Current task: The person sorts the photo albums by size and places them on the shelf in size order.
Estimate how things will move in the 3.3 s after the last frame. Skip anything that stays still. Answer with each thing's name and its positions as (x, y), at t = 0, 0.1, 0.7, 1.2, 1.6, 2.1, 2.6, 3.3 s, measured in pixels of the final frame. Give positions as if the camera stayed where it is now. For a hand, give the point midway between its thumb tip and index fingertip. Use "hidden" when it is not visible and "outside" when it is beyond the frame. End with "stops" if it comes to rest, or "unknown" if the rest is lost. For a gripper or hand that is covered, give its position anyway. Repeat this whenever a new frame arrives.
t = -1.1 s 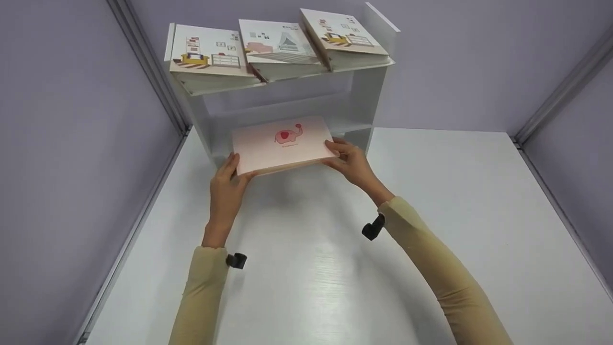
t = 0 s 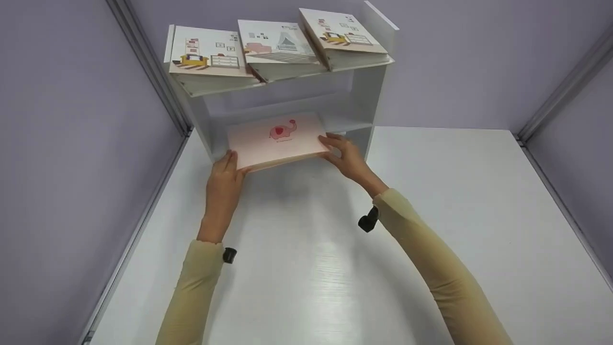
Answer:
pink elephant photo album: (278, 141) (277, 140) (276, 137) (274, 136) (273, 135) (269, 132) (267, 132) (266, 128)
left hand: (246, 159) (245, 159) (243, 155) (242, 154) (240, 153) (238, 152) stops
right hand: (320, 145) (319, 144) (317, 143) (316, 141) (314, 140) (312, 138) stops

